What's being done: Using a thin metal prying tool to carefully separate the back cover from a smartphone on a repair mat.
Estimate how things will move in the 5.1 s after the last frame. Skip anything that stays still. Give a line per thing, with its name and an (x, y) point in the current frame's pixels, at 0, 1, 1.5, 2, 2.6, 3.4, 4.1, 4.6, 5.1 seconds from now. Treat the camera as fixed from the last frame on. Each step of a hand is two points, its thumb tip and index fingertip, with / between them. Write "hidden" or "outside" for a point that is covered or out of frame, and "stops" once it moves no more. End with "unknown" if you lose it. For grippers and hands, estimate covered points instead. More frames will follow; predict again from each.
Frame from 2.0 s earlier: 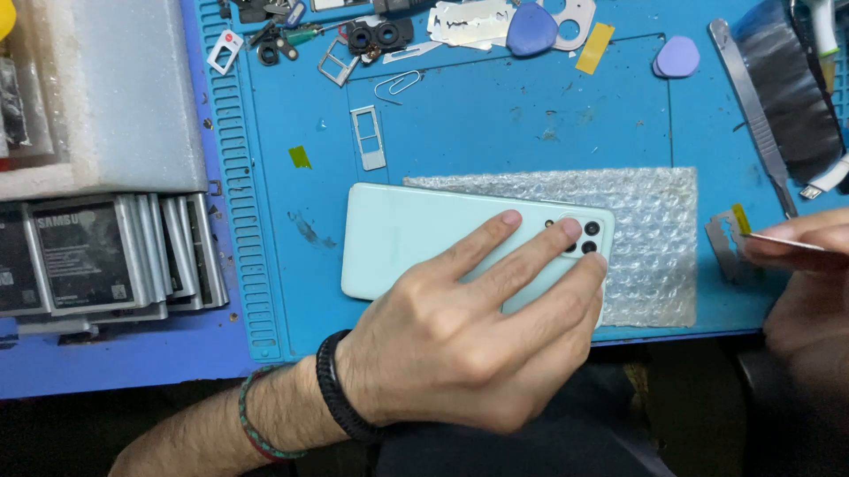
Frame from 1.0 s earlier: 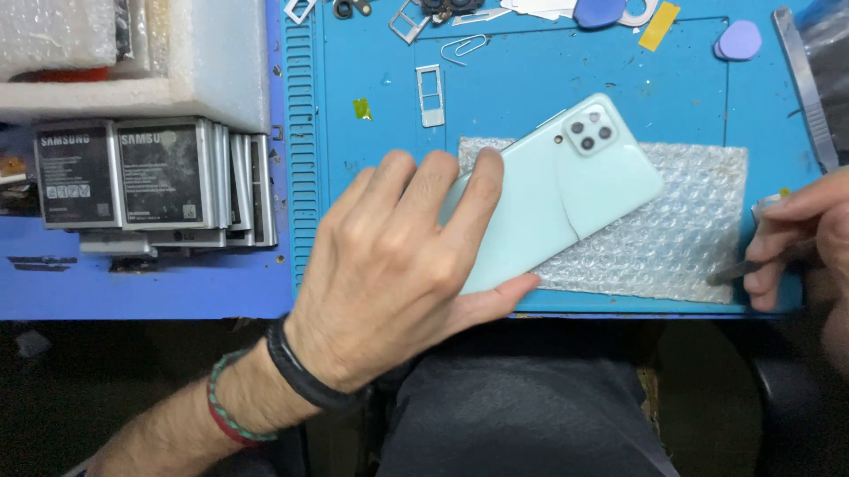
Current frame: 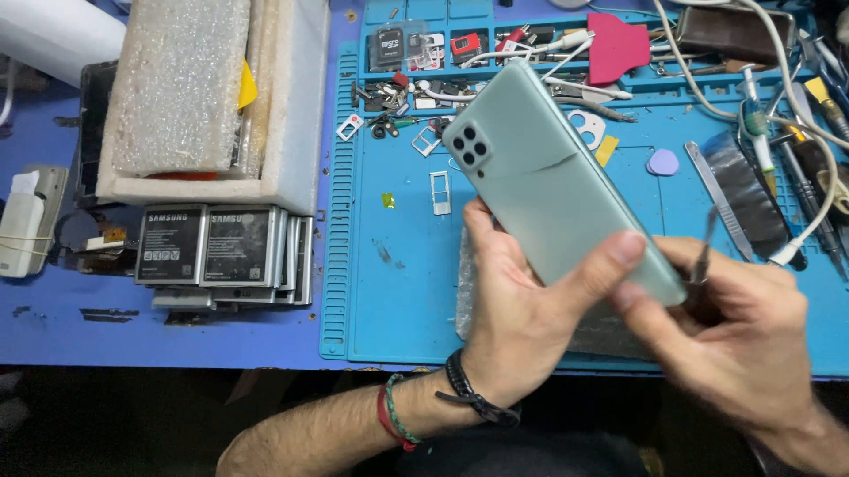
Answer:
mint green smartphone: (562, 186) (580, 251) (583, 250) (578, 248) (570, 252) (566, 248) stops
thin metal prying tool: (699, 265) (713, 224) (713, 230) (707, 232) outside (787, 303) (772, 310) (795, 332) (789, 323)
left hand: (628, 241)/(538, 193) (560, 296)/(550, 200) (582, 294)/(580, 213) (642, 249)/(641, 214) (659, 283)/(628, 235) (632, 226)/(633, 246) (652, 234)/(627, 264) (618, 228)/(624, 260) (623, 225)/(626, 257)
right hand: (621, 288)/(626, 256) (652, 259)/(651, 234) (648, 267)/(654, 243) (653, 279)/(652, 238) (761, 309)/(795, 326) (778, 288)/(735, 289) (748, 304)/(722, 301) (786, 334)/(733, 313) (775, 319)/(732, 305)

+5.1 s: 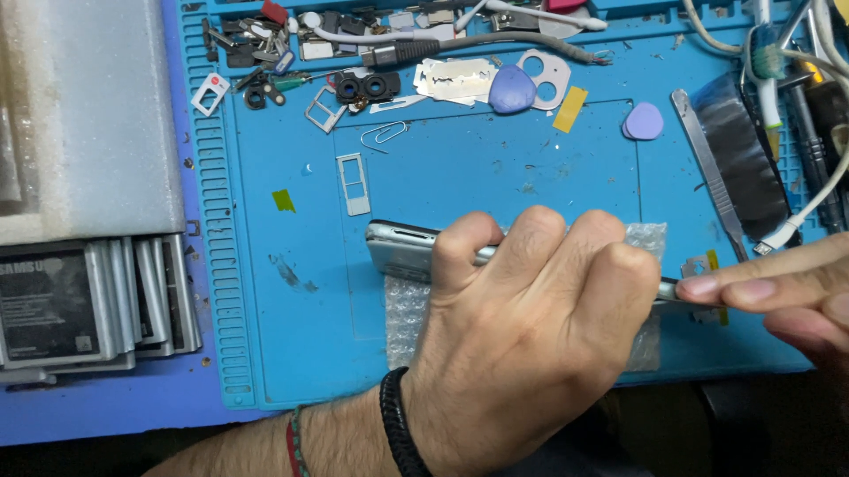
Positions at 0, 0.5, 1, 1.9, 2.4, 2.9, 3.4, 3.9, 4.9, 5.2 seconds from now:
mint green smartphone: (524, 268) (527, 264) (530, 268) (552, 264) (540, 266) (534, 266) (533, 268) (543, 270) (558, 251) (565, 260)
thin metal prying tool: (783, 311) (785, 304) (775, 306) (807, 280) (794, 296) (787, 294) (783, 294) (794, 298) (786, 252) (803, 268)
left hand: (606, 241)/(610, 290) (615, 240)/(619, 279) (624, 245)/(619, 286) (681, 291)/(677, 290) (669, 260)/(680, 280) (665, 249)/(669, 279) (670, 250)/(669, 275) (655, 243)/(666, 286) (687, 246)/(703, 239) (705, 263)/(706, 266)
right hand: (767, 304)/(718, 289) (771, 281)/(729, 285) (797, 285)/(739, 286) (782, 267)/(704, 269) (826, 282)/(747, 280) (782, 276)/(723, 278) (765, 278)/(715, 287) (821, 280)/(766, 280) (788, 228)/(740, 226) (792, 244)/(740, 250)

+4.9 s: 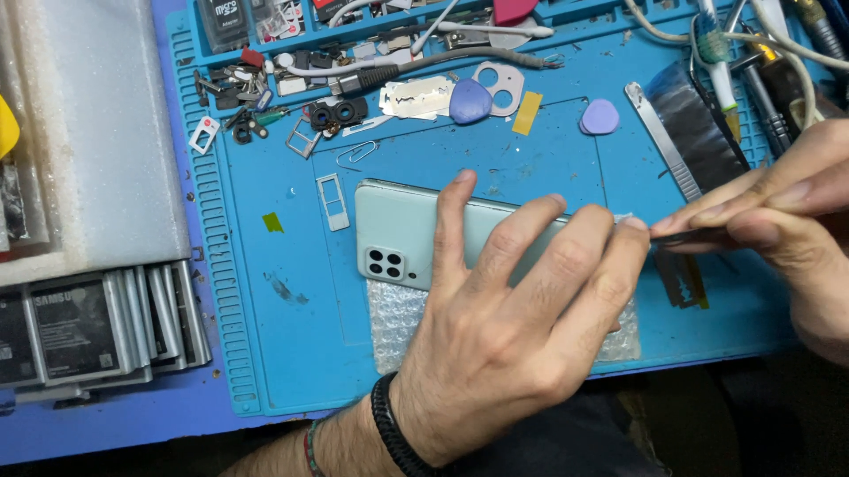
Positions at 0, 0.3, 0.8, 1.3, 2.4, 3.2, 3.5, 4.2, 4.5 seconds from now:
mint green smartphone: (504, 249) (507, 258) (503, 270) (497, 255) (504, 269) (500, 275) (502, 274) (505, 270) (500, 283)
thin metal prying tool: (749, 232) (763, 246) (775, 268) (766, 271) (776, 288) (777, 301) (789, 304) (764, 288) (760, 291)
left hand: (618, 235)/(632, 227) (629, 250)/(638, 252) (621, 237)/(627, 280) (619, 217)/(629, 269) (626, 238)/(625, 291) (633, 244)/(623, 300) (623, 243)/(628, 299) (592, 259)/(625, 268) (612, 255)/(609, 285)
right hand: (745, 208)/(706, 209) (746, 224)/(704, 234) (744, 249)/(706, 262) (767, 250)/(720, 267) (734, 264)/(703, 280) (721, 277)/(690, 290) (759, 292)/(782, 286) (696, 263)/(669, 275) (696, 269)/(703, 281)

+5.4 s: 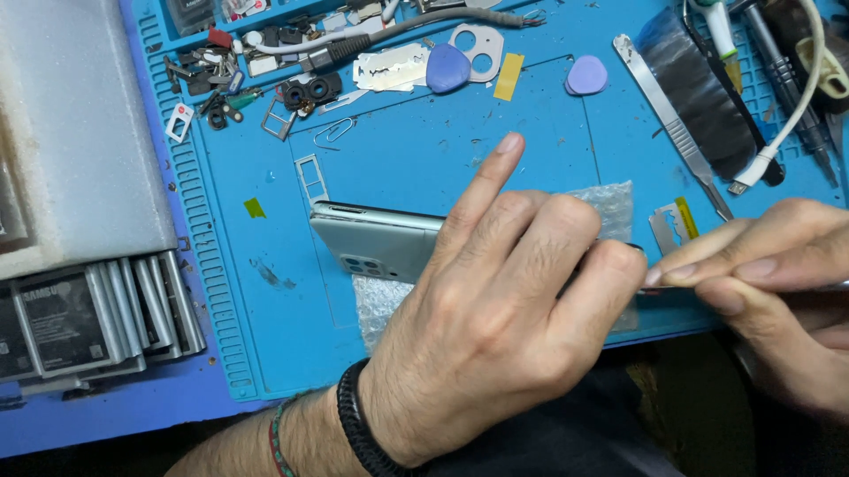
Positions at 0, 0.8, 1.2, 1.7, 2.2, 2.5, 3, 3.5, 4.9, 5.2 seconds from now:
mint green smartphone: (472, 260) (474, 255) (469, 252) (468, 253) (470, 251) (470, 256) (472, 256) (507, 257) (472, 253) (478, 251)
thin metal prying tool: (769, 288) (767, 286) (763, 285) (767, 273) (762, 277) (770, 282) (766, 290) (733, 329) (783, 288) (785, 310)
left hand: (619, 233)/(586, 291) (580, 226)/(580, 277) (579, 213)/(574, 273) (593, 220)/(596, 254) (595, 214)/(597, 259) (602, 222)/(595, 266) (605, 224)/(598, 256) (596, 260)/(594, 331) (544, 218)/(575, 263) (541, 224)/(578, 261)
right hand: (722, 275)/(747, 265) (695, 284)/(726, 272) (692, 284)/(737, 273) (713, 264)/(752, 251) (718, 277)/(744, 262) (731, 283)/(760, 265) (711, 288)/(753, 271) (724, 333)/(749, 305) (702, 266)/(697, 285) (686, 297)/(747, 296)

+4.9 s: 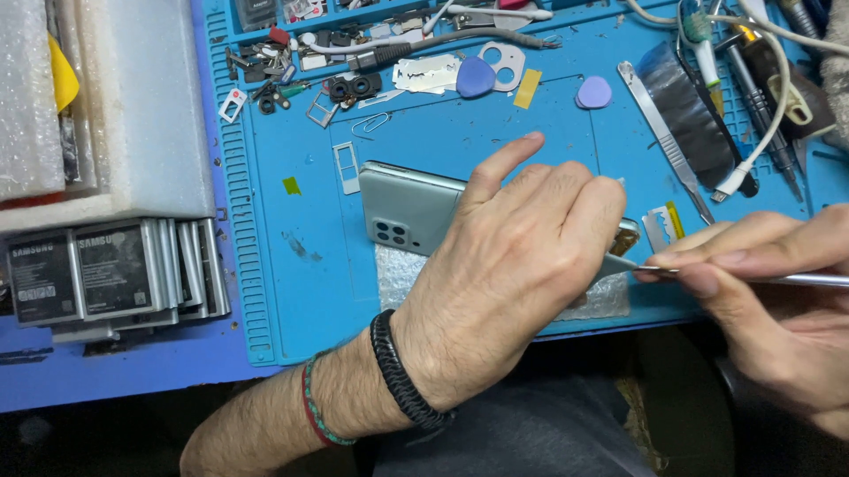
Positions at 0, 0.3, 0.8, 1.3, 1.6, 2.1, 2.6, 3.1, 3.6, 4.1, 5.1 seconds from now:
mint green smartphone: (495, 225) (500, 224) (495, 224) (490, 220) (498, 219) (503, 214) (501, 222) (524, 224) (530, 219) (498, 214) (497, 221)
thin metal prying tool: (756, 278) (757, 291) (754, 274) (729, 297) (729, 291) (740, 282) (724, 283) (721, 309) (725, 323) (714, 275) (726, 282)
left hand: (559, 198)/(584, 235) (556, 203)/(586, 235) (575, 201)/(592, 233) (584, 199)/(588, 243) (589, 198)/(578, 245) (588, 193)/(583, 231) (571, 199)/(581, 243) (611, 211)/(592, 257) (619, 229)/(592, 270) (587, 196)/(577, 245) (575, 196)/(565, 256)
right hand: (688, 259)/(684, 276) (675, 282)/(726, 279) (708, 259)/(709, 268) (676, 281)/(671, 301) (691, 281)/(698, 290) (678, 273)/(719, 269) (654, 289)/(697, 280) (637, 297)/(676, 302) (635, 306)/(644, 289) (640, 287)/(677, 278) (638, 290)/(682, 277)

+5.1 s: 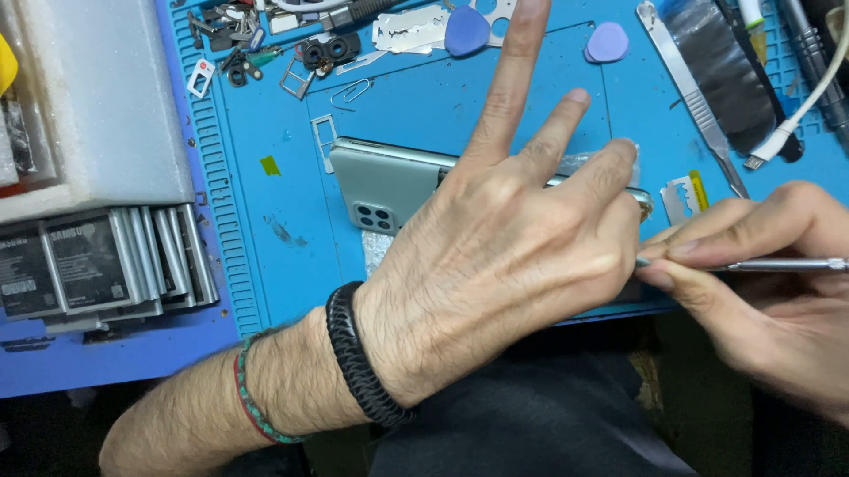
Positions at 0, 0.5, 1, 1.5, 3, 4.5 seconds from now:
mint green smartphone: (486, 201) (483, 203) (484, 204) (477, 200) (495, 160) (486, 176)
thin metal prying tool: (756, 265) (756, 276) (775, 245) (770, 244) (761, 9) hidden
left hand: (575, 170)/(564, 240) (574, 172)/(560, 248) (589, 143)/(569, 191) (613, 156)/(583, 204) (434, 77)/(367, 9) (589, 134)/(569, 154)
right hand: (651, 273)/(703, 259) (652, 288)/(697, 278) (661, 233)/(698, 244) (704, 225)/(692, 247) (564, 158)/(589, 113) (768, 285)/(701, 253)

